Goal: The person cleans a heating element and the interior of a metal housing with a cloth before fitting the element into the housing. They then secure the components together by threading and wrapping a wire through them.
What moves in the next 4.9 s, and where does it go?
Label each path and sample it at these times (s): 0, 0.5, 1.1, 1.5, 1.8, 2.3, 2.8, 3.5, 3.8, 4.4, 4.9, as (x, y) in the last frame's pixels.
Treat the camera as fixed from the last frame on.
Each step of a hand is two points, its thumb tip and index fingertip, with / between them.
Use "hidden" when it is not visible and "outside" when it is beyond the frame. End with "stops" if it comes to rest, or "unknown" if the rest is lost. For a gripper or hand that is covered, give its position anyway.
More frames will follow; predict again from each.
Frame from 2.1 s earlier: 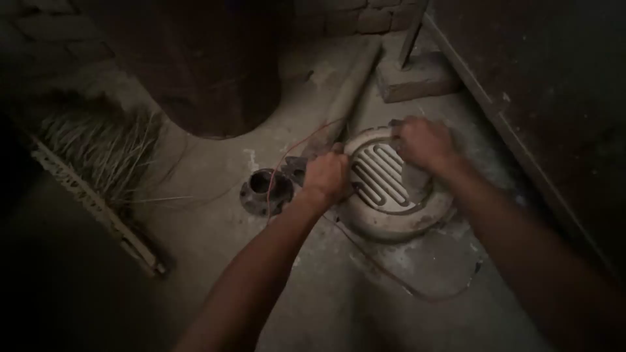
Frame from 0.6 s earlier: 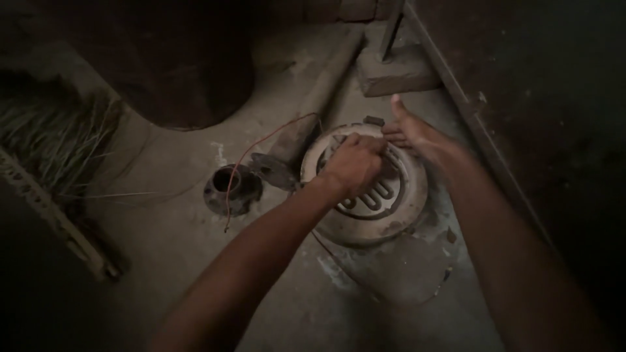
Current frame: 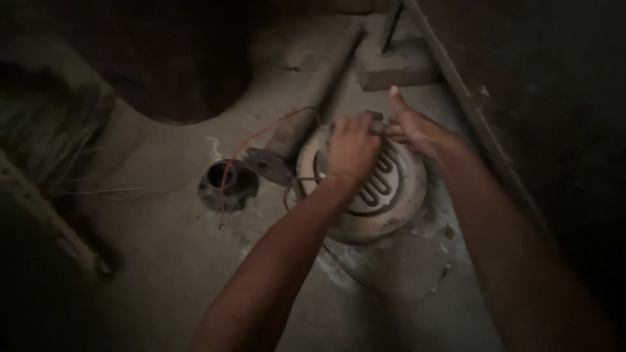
grey cleaning cloth: (337, 135) (325, 138) (344, 147) (330, 155) (373, 125) (417, 187) (401, 209) (400, 203) (402, 206) (413, 254) (404, 250)
left hand: (375, 152)/(374, 147) (373, 150)/(377, 144) (380, 153)/(378, 145) (377, 151)/(380, 140) (380, 137)/(384, 123) (413, 204)/(425, 190) (402, 210)/(404, 199) (386, 209)/(389, 193) (402, 201)/(413, 185) (428, 245)/(422, 222) (430, 222)/(425, 209)
right hand: (397, 87)/(392, 119) (391, 89)/(395, 115) (384, 91)/(379, 127) (389, 94)/(389, 112) (400, 69)/(396, 83) (403, 80)/(395, 100) (393, 111)/(394, 130) (412, 157)/(416, 179) (431, 161)/(416, 196) (462, 182)/(433, 209) (472, 193)/(431, 215)

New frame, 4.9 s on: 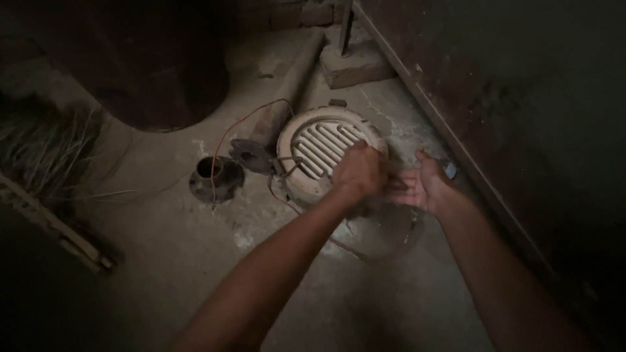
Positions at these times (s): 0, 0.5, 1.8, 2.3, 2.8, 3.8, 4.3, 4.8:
grey cleaning cloth: (372, 198) (376, 204) (355, 194) (369, 184) (393, 207) (388, 206) (387, 215) (395, 206)
left hand: (388, 170)/(383, 163) (387, 180)/(393, 173) (376, 175)/(371, 166) (365, 159)/(368, 157) (366, 197)/(354, 190) (360, 191)/(352, 189) (362, 192)/(354, 189) (366, 193)/(355, 191)
right hand: (420, 148)/(394, 175) (421, 148)/(401, 176) (409, 130)/(386, 157) (387, 159)/(388, 153) (400, 188)/(413, 169) (408, 189)/(406, 181) (410, 203)/(404, 189) (410, 192)/(412, 179)

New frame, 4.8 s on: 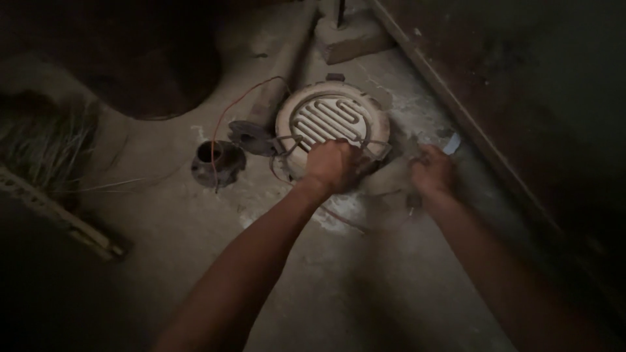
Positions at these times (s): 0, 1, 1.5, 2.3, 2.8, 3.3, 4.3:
grey cleaning cloth: (396, 176) (387, 183) (377, 200) (384, 192) (361, 203) (347, 219) (290, 157)
left hand: (365, 162)/(354, 161) (360, 163)/(354, 159) (367, 162)/(351, 161) (360, 159)/(353, 155) (356, 155)/(353, 154) (345, 177)/(341, 166) (293, 148)/(299, 139)
right hand: (412, 160)/(413, 148) (407, 169)/(404, 151) (392, 190)/(383, 178) (399, 180)/(398, 167) (383, 191)/(381, 185) (357, 200)/(352, 193) (340, 134)/(324, 119)

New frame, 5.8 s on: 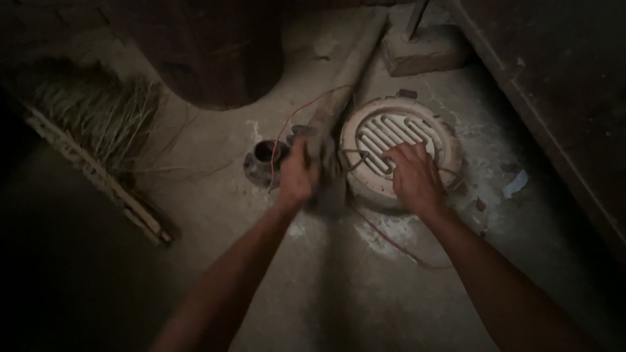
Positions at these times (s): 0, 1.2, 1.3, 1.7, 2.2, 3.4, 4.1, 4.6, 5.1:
grey cleaning cloth: (325, 181) (350, 177) (366, 165) (375, 164) (388, 180) (402, 148) (355, 128) (386, 121) (354, 116)
left hand: (314, 161)/(305, 137) (350, 200)/(350, 176) (354, 195)/(363, 166) (367, 184)/(384, 161) (382, 188)/(398, 154) (357, 164)/(345, 143) (355, 162)/(345, 137) (356, 161)/(348, 141) (358, 153)/(348, 145)
right hand: (401, 168)/(386, 155) (401, 167)/(389, 150) (403, 169)/(389, 151) (404, 167)/(397, 149) (403, 168)/(396, 148) (416, 117)/(402, 86) (379, 129)/(345, 118) (381, 114)/(382, 97) (395, 118)/(369, 99)

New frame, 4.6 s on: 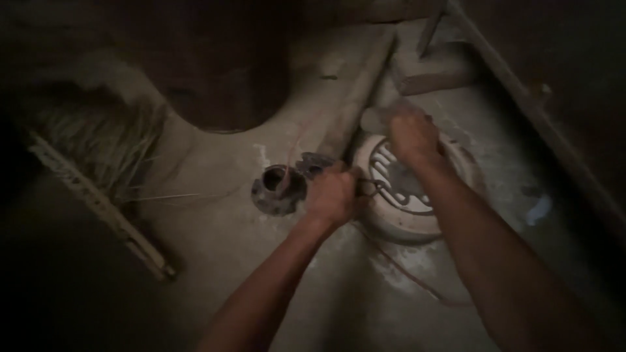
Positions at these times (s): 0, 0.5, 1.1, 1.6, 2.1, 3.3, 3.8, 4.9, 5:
grey cleaning cloth: (396, 152) (363, 149) (414, 165) (422, 142) (408, 159) (417, 188) (423, 129) (431, 191) (425, 104)
left hand: (367, 200)/(357, 177) (368, 191)/(357, 180) (368, 189)/(358, 180) (368, 190)/(355, 180) (361, 183)/(354, 180) (364, 202)/(357, 185) (359, 193)/(356, 182) (362, 197)/(356, 180) (351, 187)/(353, 180)
right hand: (391, 145)/(391, 127) (406, 151)/(378, 130) (429, 149)/(413, 133) (462, 124)/(448, 104) (445, 143)/(426, 118) (421, 175)/(416, 170) (435, 138)/(425, 130) (433, 150)/(424, 149) (451, 119)/(435, 116)

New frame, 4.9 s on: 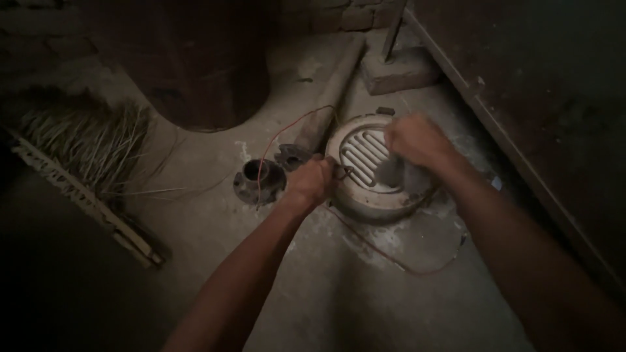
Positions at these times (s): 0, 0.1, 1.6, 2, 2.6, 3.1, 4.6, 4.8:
grey cleaning cloth: (397, 172) (383, 94) (381, 166) (373, 177) (348, 157) (298, 214) (307, 236) (307, 236)
round metal stove housing with heating element: (381, 166) (383, 168) (382, 168) (383, 168) (388, 172) (386, 173) (400, 173) (400, 171)
left hand: (337, 181)/(332, 168) (328, 174)/(329, 168) (331, 175)/(330, 171) (335, 181)/(330, 169) (363, 192)/(341, 130) (286, 212)/(296, 188) (369, 121)/(357, 121) (375, 116)/(352, 119)
right hand: (396, 136)/(389, 136) (406, 106)/(393, 104) (395, 147)/(399, 148) (398, 171)/(390, 174) (362, 148)/(357, 141) (378, 234)/(365, 182) (414, 177)/(411, 147) (417, 171)/(413, 148)

